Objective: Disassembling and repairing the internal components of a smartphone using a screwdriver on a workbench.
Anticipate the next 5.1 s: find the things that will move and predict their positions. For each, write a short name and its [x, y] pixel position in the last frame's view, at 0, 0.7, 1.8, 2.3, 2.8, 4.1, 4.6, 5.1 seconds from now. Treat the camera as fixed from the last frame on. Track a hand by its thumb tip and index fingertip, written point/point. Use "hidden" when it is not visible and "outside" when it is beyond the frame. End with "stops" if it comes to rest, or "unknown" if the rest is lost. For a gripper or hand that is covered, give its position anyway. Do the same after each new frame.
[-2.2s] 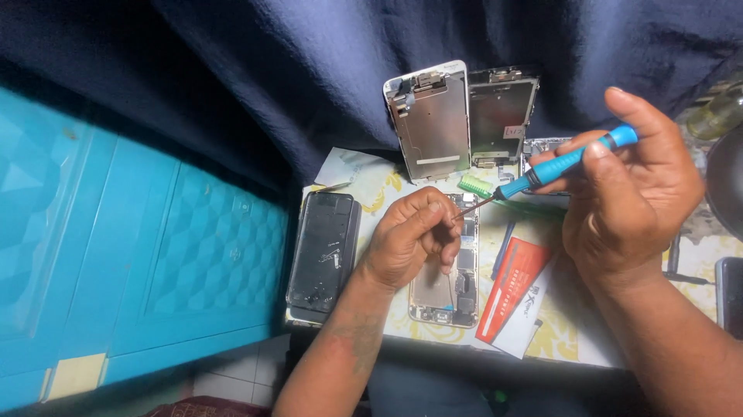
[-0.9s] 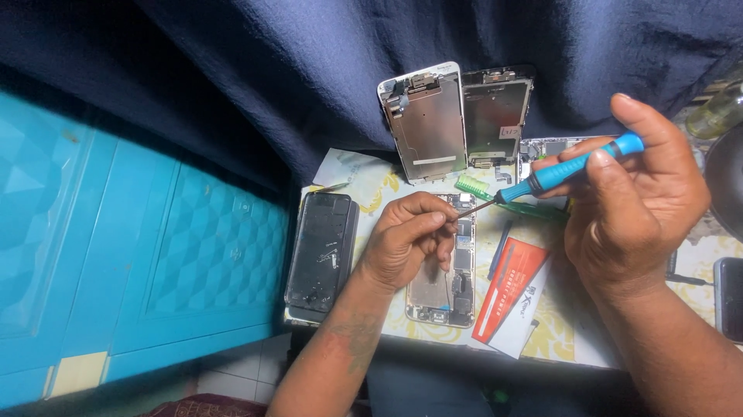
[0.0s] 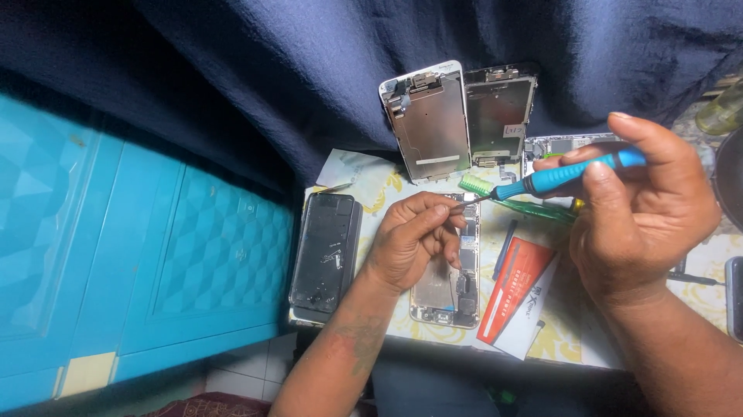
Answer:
blue precision screwdriver: [550, 180] [553, 176] [556, 174] [556, 175] [558, 181] [546, 189] [544, 189] [528, 203]
left hand: [440, 212]/[454, 205] [439, 211]/[458, 203] [455, 220]/[454, 208] [457, 223]/[454, 216] [455, 231]/[447, 224] [454, 233]/[449, 229] [453, 232]/[448, 229] [449, 228]/[446, 228]
right hand: [592, 171]/[617, 124] [596, 167]/[617, 119] [601, 162]/[625, 114] [604, 163]/[630, 113] [609, 165]/[638, 111] [586, 176]/[610, 127] [584, 181]/[605, 128] [561, 194]/[583, 154]

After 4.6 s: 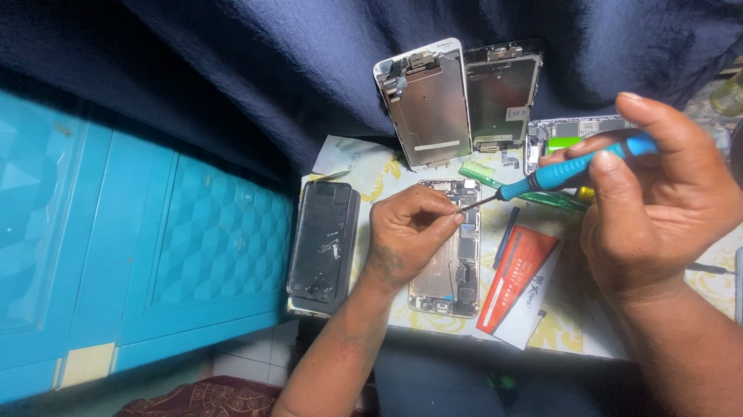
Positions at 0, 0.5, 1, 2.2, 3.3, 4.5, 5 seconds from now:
blue precision screwdriver: [557, 174] [539, 190] [532, 201] [547, 192] [533, 270] [528, 269] [526, 270]
left hand: [458, 220]/[453, 217] [454, 216]/[451, 216] [452, 216]/[456, 218] [451, 225]/[455, 211] [456, 315]/[455, 296] [462, 324]/[446, 296] [462, 325]/[450, 294]
right hand: [602, 165]/[627, 106] [575, 180]/[601, 136] [542, 201]/[564, 160] [551, 190]/[614, 127] [539, 265]/[568, 228] [538, 267]/[579, 224] [534, 271]/[572, 228]

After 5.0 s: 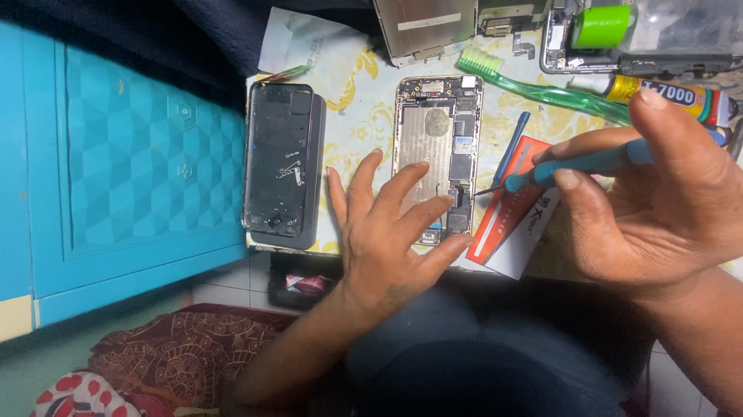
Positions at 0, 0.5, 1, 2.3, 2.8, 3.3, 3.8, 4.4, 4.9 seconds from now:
blue precision screwdriver: [557, 169] [557, 168] [546, 171] [535, 169] [520, 180] [479, 194] [517, 171] [474, 185] [470, 193]
right hand: [564, 170]/[650, 101] [562, 165]/[636, 103] [554, 160]/[608, 112] [548, 157]/[583, 107] [524, 181]/[527, 139] [513, 197]/[477, 152] [506, 210]/[462, 161] [512, 196]/[451, 140] [497, 212]/[451, 165]

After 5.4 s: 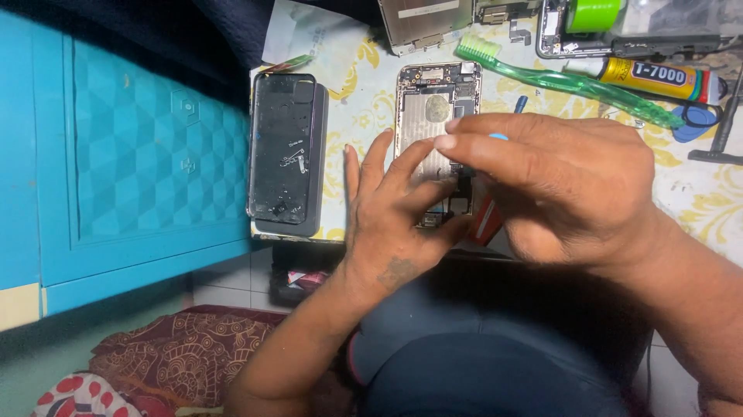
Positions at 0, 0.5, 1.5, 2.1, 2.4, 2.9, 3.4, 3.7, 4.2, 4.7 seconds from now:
blue precision screwdriver: [497, 138] [494, 136] [483, 159] [489, 138] [492, 126] [499, 135] [497, 133] [493, 144] [506, 139] [494, 141]
right hand: [498, 189]/[457, 143] [482, 195]/[449, 146] [502, 187]/[466, 128] [483, 215]/[462, 133] [498, 188]/[457, 136] [483, 236]/[461, 146] [487, 203]/[461, 144] [465, 202]/[449, 149] [467, 199]/[462, 143] [474, 199]/[453, 145]

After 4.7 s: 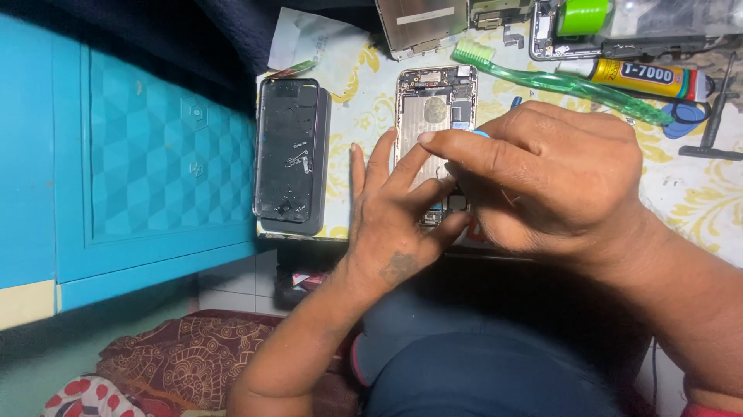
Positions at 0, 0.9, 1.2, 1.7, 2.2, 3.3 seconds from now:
right hand: [462, 190]/[441, 139] [452, 196]/[451, 138] [464, 215]/[452, 140] [466, 216]/[447, 141] [453, 198]/[442, 140] [465, 221]/[451, 134]

